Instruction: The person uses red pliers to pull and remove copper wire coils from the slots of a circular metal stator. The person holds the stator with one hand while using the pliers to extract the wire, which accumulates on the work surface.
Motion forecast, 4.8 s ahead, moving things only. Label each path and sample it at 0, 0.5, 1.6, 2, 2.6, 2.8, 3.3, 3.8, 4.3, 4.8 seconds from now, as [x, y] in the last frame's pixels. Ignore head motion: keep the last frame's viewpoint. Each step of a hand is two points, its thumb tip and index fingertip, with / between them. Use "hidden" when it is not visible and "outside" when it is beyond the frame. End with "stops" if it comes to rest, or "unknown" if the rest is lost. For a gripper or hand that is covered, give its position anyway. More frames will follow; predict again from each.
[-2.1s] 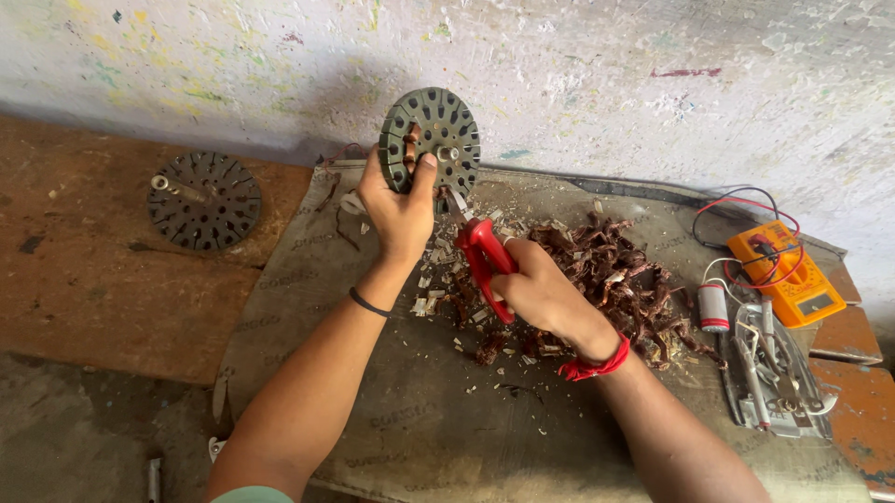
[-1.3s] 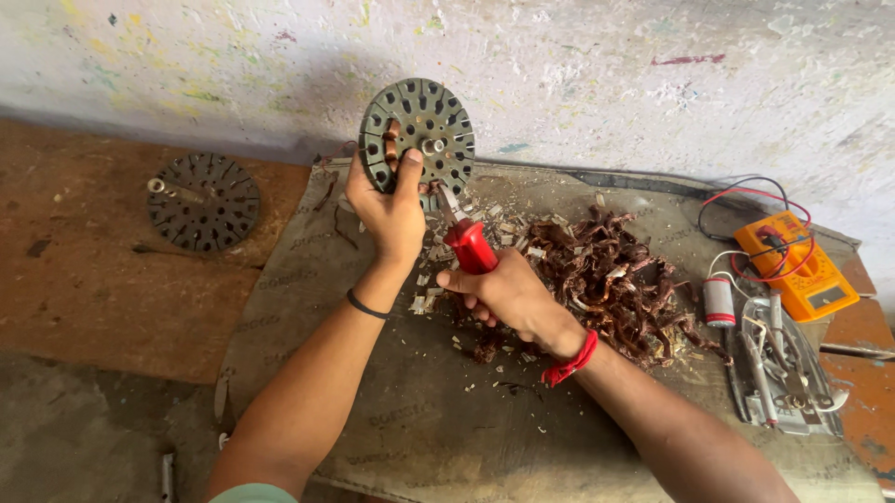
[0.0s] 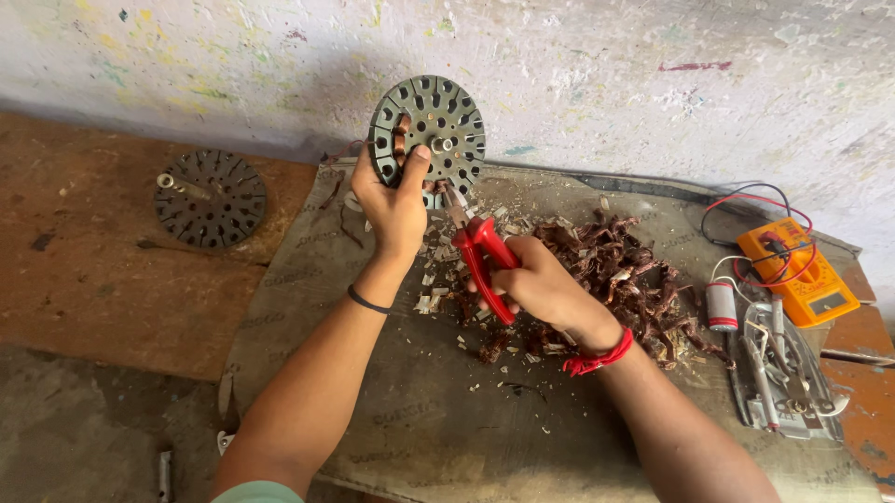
round slotted metal stator with copper coils: [428, 140] [426, 140] [406, 134] [422, 140] [429, 141] [429, 143] [409, 137] [420, 135] [428, 140] [441, 144]
red-handled pliers: [478, 242] [476, 243] [486, 239] [473, 244] [477, 242] [477, 243] [478, 223] [479, 238] [480, 241] [489, 247]
left hand: [422, 149]/[411, 147] [423, 152]/[407, 135] [403, 145]/[390, 130] [422, 150]/[409, 139] [427, 154]/[415, 140] [427, 153]/[416, 141] [406, 149]/[390, 138] [413, 150]/[397, 141] [428, 154]/[413, 137] [438, 158]/[430, 145]
right hand: [500, 283]/[481, 280] [450, 281]/[475, 290] [503, 276]/[481, 265] [487, 283]/[473, 279] [481, 280]/[473, 277] [455, 278]/[473, 290] [502, 246]/[505, 235] [499, 286]/[455, 270] [498, 280]/[472, 268] [508, 282]/[484, 279]

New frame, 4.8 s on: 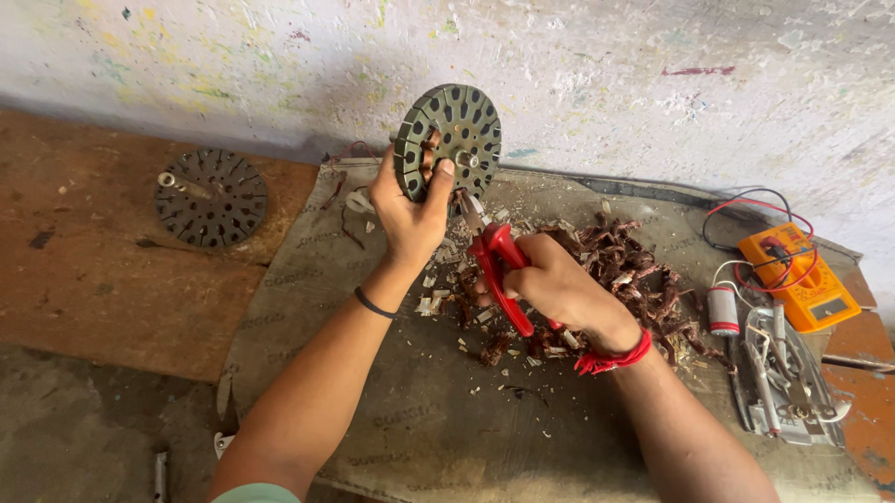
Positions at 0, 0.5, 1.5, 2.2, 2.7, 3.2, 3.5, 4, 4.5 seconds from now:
round slotted metal stator with copper coils: [447, 147] [480, 169] [455, 158] [447, 154] [440, 153] [442, 152] [441, 151] [441, 152] [427, 145]
red-handled pliers: [495, 250] [515, 264] [499, 248] [488, 248] [486, 252] [487, 251] [486, 251] [486, 252] [480, 249]
left hand: [445, 161]/[437, 148] [470, 184]/[471, 167] [451, 167]/[446, 149] [441, 163]/[432, 153] [434, 160]/[424, 145] [439, 163]/[429, 160] [439, 162]/[429, 153] [441, 161]/[428, 158] [426, 156]/[411, 143]
right hand: [514, 285]/[489, 282] [532, 295]/[508, 296] [512, 274]/[485, 255] [502, 281]/[483, 270] [498, 283]/[486, 278] [499, 282]/[489, 282] [497, 282]/[489, 282] [492, 278]/[485, 282] [466, 291]/[465, 285]

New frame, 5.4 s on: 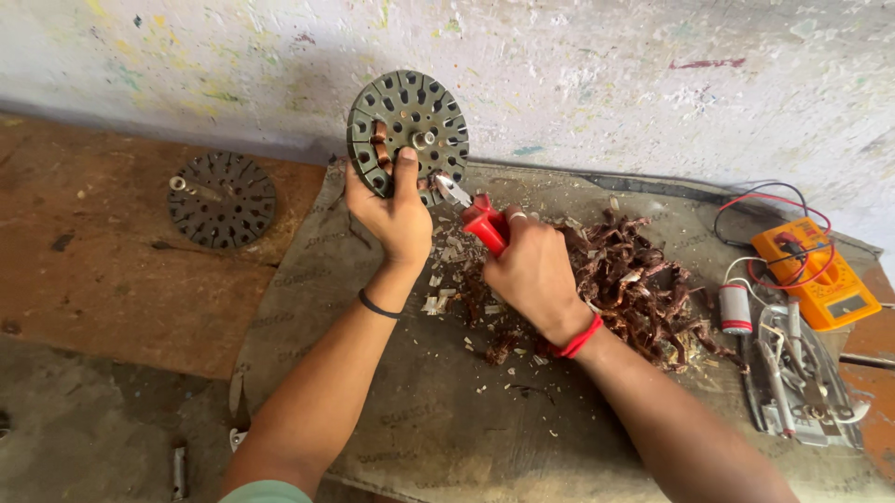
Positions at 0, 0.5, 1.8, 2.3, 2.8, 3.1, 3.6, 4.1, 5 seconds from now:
round slotted metal stator with copper coils: [408, 137] [422, 141] [438, 147] [438, 145] [445, 147] [444, 147] [429, 145] [481, 167] [439, 147]
red-handled pliers: [484, 224] [483, 238] [493, 243] [491, 244] [495, 246] [494, 247] [477, 245] [529, 249] [489, 247]
left hand: [407, 150]/[385, 136] [424, 152]/[408, 138] [437, 158]/[427, 143] [438, 157]/[431, 138] [445, 164]/[437, 146] [445, 162]/[437, 146] [428, 158]/[418, 145] [469, 177]/[469, 160] [439, 159]/[433, 143]
right hand: [507, 243]/[503, 236] [501, 266]/[492, 272] [514, 280]/[495, 282] [514, 281]/[497, 285] [514, 282]/[509, 290] [513, 281]/[514, 288] [443, 284]/[471, 291] [536, 276]/[530, 281] [501, 282]/[485, 279]

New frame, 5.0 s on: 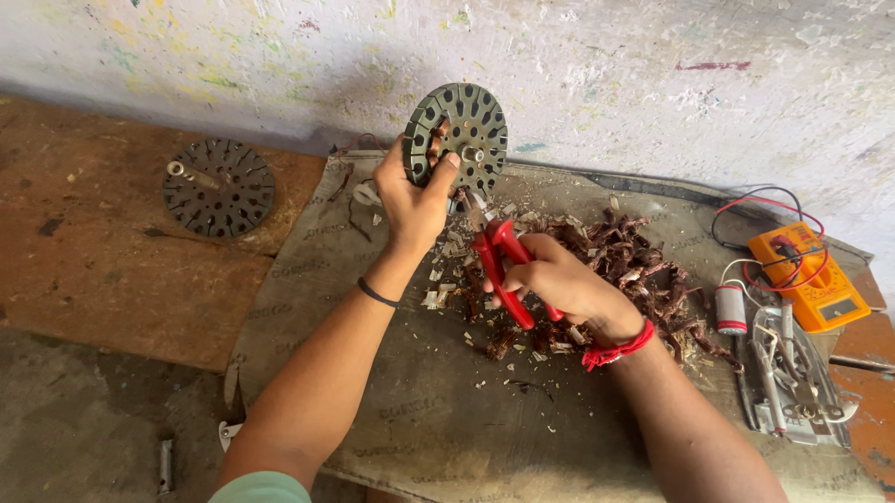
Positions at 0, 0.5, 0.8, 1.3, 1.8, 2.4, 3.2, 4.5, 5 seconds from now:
round slotted metal stator with copper coils: [454, 145] [441, 140] [447, 135] [443, 138] [474, 176] [484, 189] [484, 189] [460, 190] [473, 163]
red-handled pliers: [498, 246] [484, 244] [486, 232] [491, 241] [501, 256] [501, 262] [509, 267] [485, 268] [506, 250]
left hand: [452, 158]/[446, 141] [438, 152]/[425, 139] [437, 146]/[427, 135] [439, 150]/[428, 138] [470, 164]/[462, 180] [376, 118]/[388, 123] outside [463, 154]/[456, 151] [448, 162]/[455, 106]
right hand: [509, 282]/[493, 278] [449, 275]/[477, 286] [473, 270]/[498, 279] [508, 272]/[481, 260] [507, 276]/[493, 279] [502, 279]/[494, 289] [504, 282]/[499, 292] [508, 301]/[512, 298] [518, 276]/[503, 280]

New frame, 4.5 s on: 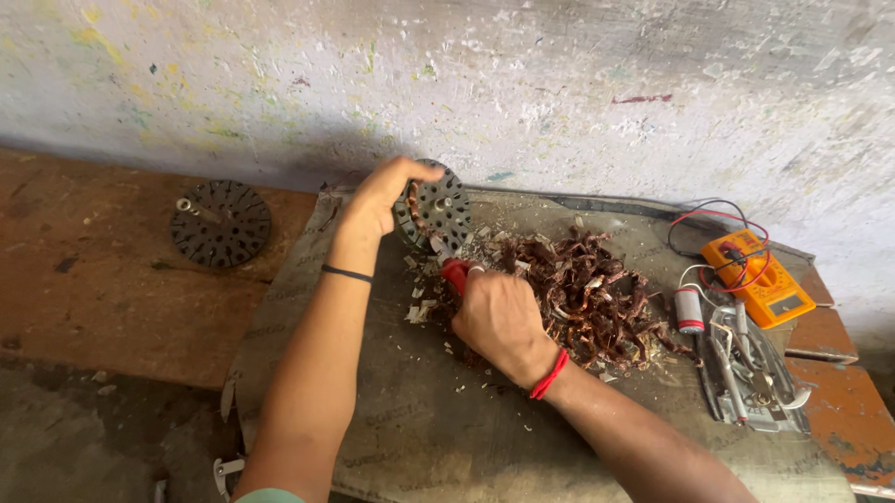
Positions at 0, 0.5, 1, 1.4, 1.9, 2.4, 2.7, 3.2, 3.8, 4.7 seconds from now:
round slotted metal stator with copper coils: [432, 207] [441, 183] [434, 177] [429, 177] [429, 178] [432, 175] [434, 177] [429, 179] [429, 180] [439, 191]
red-handled pliers: [456, 274] [473, 258] [473, 254] [472, 258] [472, 257] [472, 255] [475, 256] [476, 255] [473, 260] [473, 266]
left hand: [436, 178]/[431, 177] [422, 184]/[427, 139] [418, 180]/[412, 135] [415, 179]/[408, 133] [418, 181]/[412, 132] [413, 180]/[409, 131] [417, 177]/[412, 129] [414, 180]/[406, 133] [409, 182]/[412, 130] [424, 189]/[423, 147]
right hand: [477, 302]/[480, 300] [484, 280]/[472, 284] [483, 276]/[471, 274] [482, 280]/[472, 283] [480, 275]/[471, 282] [443, 279]/[464, 289] [474, 274]/[490, 274] [477, 274]/[472, 280] [485, 286]/[459, 278] [477, 281]/[474, 290]

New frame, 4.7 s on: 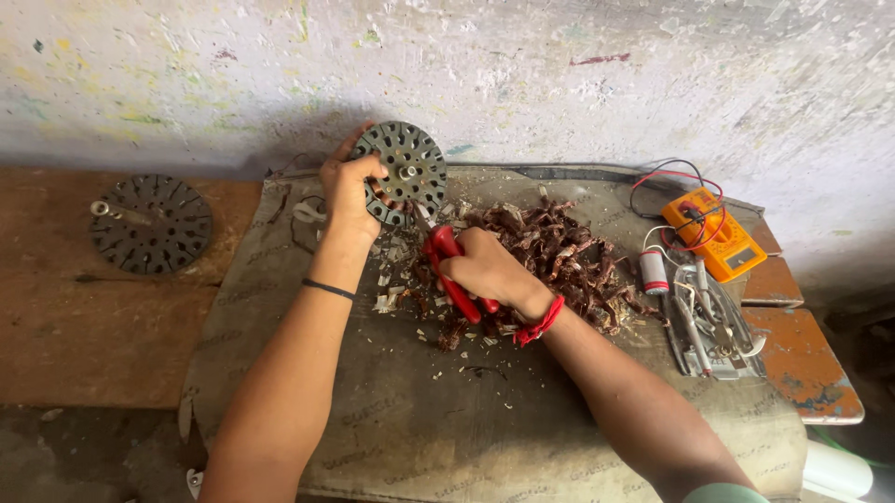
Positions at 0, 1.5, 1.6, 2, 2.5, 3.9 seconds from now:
round slotted metal stator with copper coils: [397, 173] [393, 162] [392, 159] [391, 155] [379, 136] [382, 148]
red-handled pliers: [442, 250] [433, 248] [434, 244] [431, 245] [445, 216] [428, 235]
left hand: [380, 171]/[375, 126] [379, 174]/[372, 154] [379, 171]/[371, 150] [375, 170]/[367, 143] [374, 160]/[354, 143] [367, 167]/[358, 129]
right hand: [448, 266]/[445, 276] [450, 272]/[432, 265] [448, 272]/[434, 265] [415, 265]/[422, 274] [461, 243]/[463, 228] [441, 267]/[417, 259]

